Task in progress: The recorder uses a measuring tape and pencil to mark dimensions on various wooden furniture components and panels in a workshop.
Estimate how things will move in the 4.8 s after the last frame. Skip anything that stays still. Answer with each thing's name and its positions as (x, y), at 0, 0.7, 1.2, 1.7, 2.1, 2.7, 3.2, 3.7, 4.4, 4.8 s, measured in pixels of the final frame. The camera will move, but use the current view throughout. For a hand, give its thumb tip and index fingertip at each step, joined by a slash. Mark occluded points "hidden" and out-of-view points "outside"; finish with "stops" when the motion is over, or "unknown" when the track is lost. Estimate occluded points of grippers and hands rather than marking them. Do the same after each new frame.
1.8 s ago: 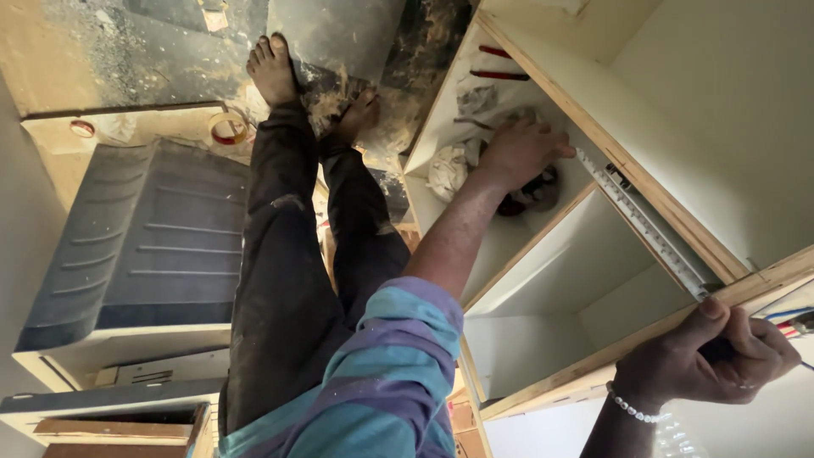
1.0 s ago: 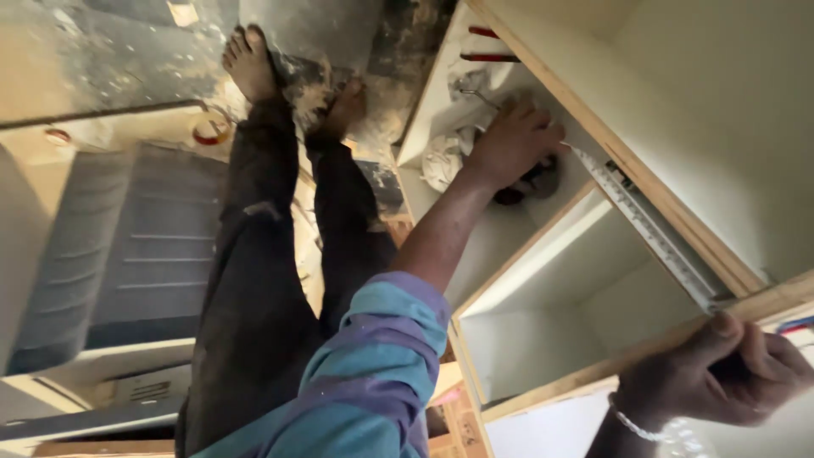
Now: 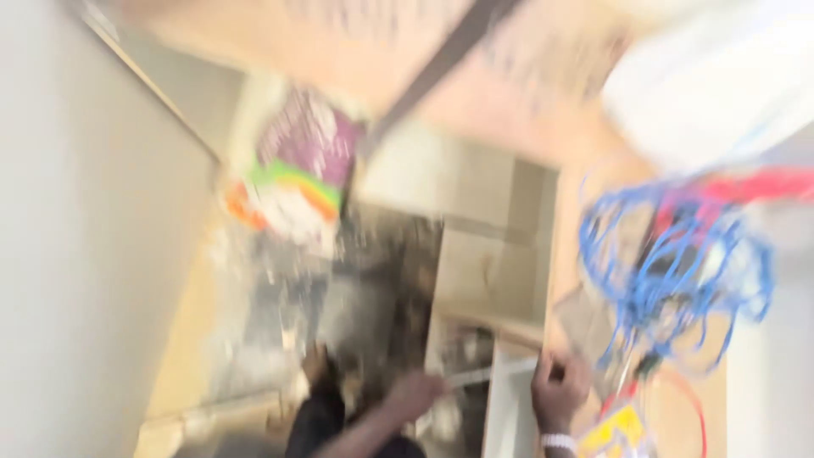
blue and white measuring tape: (483, 374) (445, 419) (413, 456) outside outside outside (424, 436) (419, 435) (485, 354) (506, 339)
left hand: (443, 391)/(440, 388) outside/(389, 453) outside outside outside outside outside outside (419, 346)/(422, 348) (464, 332)/(461, 332)
right hand: (544, 353)/(552, 360) (409, 425)/(410, 412) (422, 437)/(419, 420) (426, 450)/(426, 442) (426, 452)/(421, 448) (423, 453)/(420, 453) (491, 408)/(484, 400) (494, 411)/(494, 397) (554, 361)/(562, 356) (544, 341)/(549, 344)

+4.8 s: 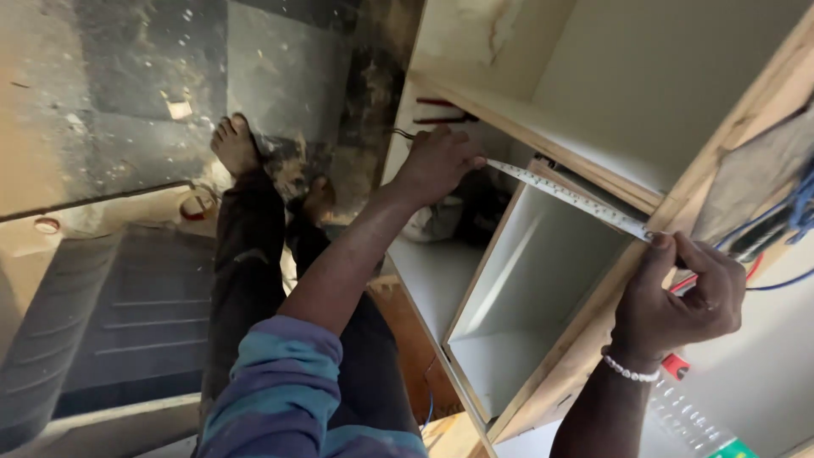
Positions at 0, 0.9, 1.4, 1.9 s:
blue and white measuring tape: (566, 196) (577, 195) stops
left hand: (478, 159)/(470, 154) (505, 163)/(505, 160) (509, 162)/(508, 155) (505, 163)/(501, 158)
right hand: (667, 232)/(677, 240) (643, 222)/(662, 253) (659, 238)/(684, 260) (659, 233)/(675, 244)

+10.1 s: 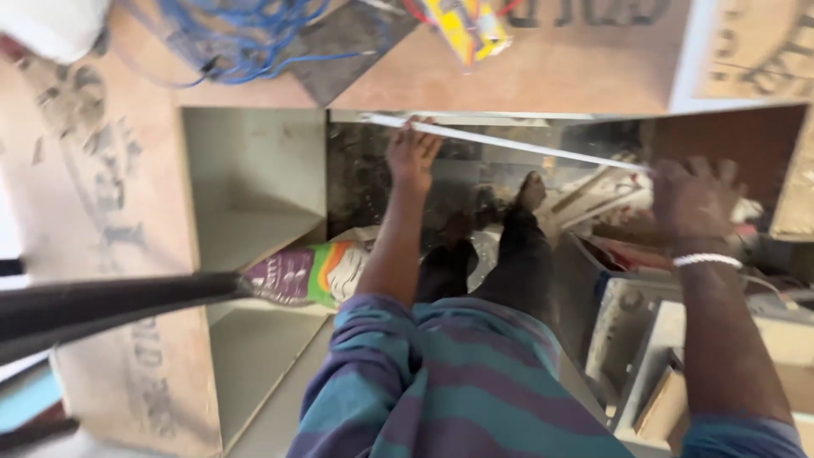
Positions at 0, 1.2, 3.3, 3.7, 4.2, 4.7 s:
blue and white measuring tape: (521, 145) hidden (517, 198) (505, 168) (519, 125) (518, 111)
left hand: (408, 124)/(416, 119) (442, 187)/(445, 188) (381, 185)/(385, 168) (359, 153)/(356, 145) (363, 104)/(363, 100) (358, 105)/(356, 100)

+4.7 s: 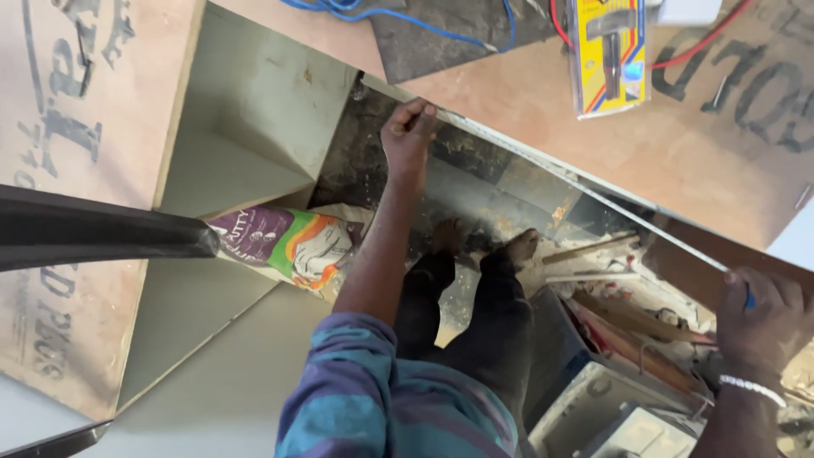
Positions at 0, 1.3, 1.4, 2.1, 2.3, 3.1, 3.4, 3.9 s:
blue and white measuring tape: (598, 196) (594, 190) (595, 190) (605, 203) (597, 199) (602, 305) (607, 324) (626, 358)
left hand: (427, 112)/(427, 105) (429, 107)/(431, 104) (425, 109)/(426, 106) (424, 108)/(420, 113) (426, 115)/(422, 117) (448, 203)/(454, 201) (469, 205)/(473, 190) (524, 272)/(527, 248)
right hand: (735, 296)/(734, 294) (738, 257)/(758, 235) (739, 259)/(753, 237) (768, 278)/(783, 254) (749, 264)/(754, 248) (721, 398)/(716, 389) (713, 421)/(709, 418) (699, 409)/(688, 393)

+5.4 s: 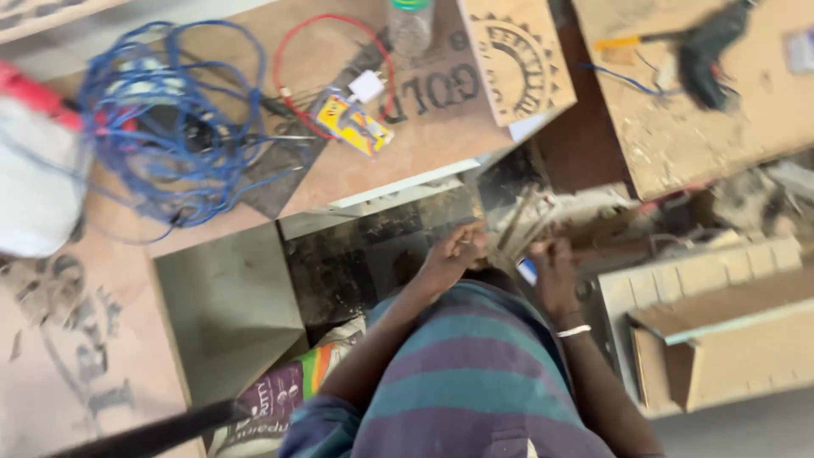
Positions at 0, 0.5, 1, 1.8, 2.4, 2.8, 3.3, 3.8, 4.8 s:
blue and white measuring tape: (527, 270) (502, 244) (539, 238) (577, 221) (557, 206) (556, 209) (550, 208) (558, 198) (532, 201)
red patterned pencil: hidden hidden hidden (747, 238) (615, 300) (614, 307) (619, 300) (630, 290) (622, 266)
left hand: (478, 248)/(482, 231) (462, 223)/(501, 218) (518, 219)/(540, 213) (515, 203)/(577, 185) (484, 175)/(563, 175) (485, 180)/(563, 177) (482, 189)/(556, 172) (486, 181)/(558, 168) (499, 189)/(521, 159)
right hand: (538, 250)/(540, 249) (682, 302)/(681, 236) unknown

